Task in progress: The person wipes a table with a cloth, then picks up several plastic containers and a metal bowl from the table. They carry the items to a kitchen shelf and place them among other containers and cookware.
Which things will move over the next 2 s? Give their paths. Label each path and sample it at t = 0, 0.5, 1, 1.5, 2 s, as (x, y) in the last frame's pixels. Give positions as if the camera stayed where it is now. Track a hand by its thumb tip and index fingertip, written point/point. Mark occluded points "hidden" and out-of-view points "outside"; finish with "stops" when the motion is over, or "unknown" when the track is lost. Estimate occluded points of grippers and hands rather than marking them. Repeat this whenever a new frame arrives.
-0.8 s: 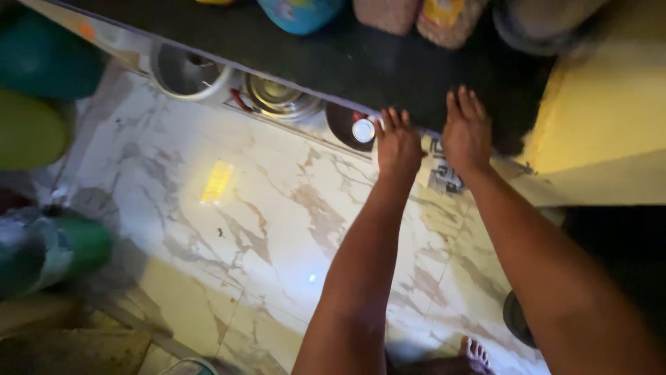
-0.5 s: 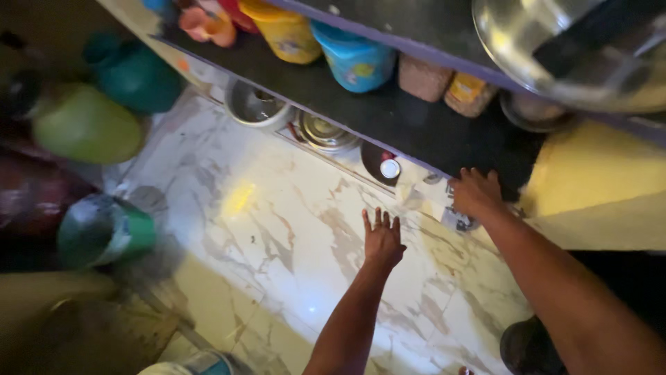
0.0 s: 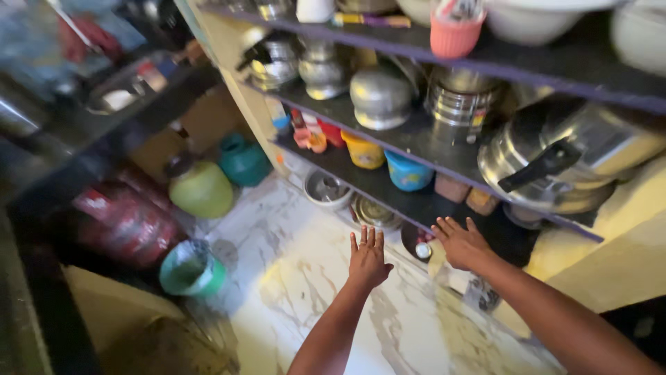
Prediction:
left hand: (392, 265)/(379, 228) (424, 211)/(412, 156) outside/(637, 195) outside unknown
right hand: (452, 249)/(435, 223) (492, 203)/(465, 149) outside outside unknown

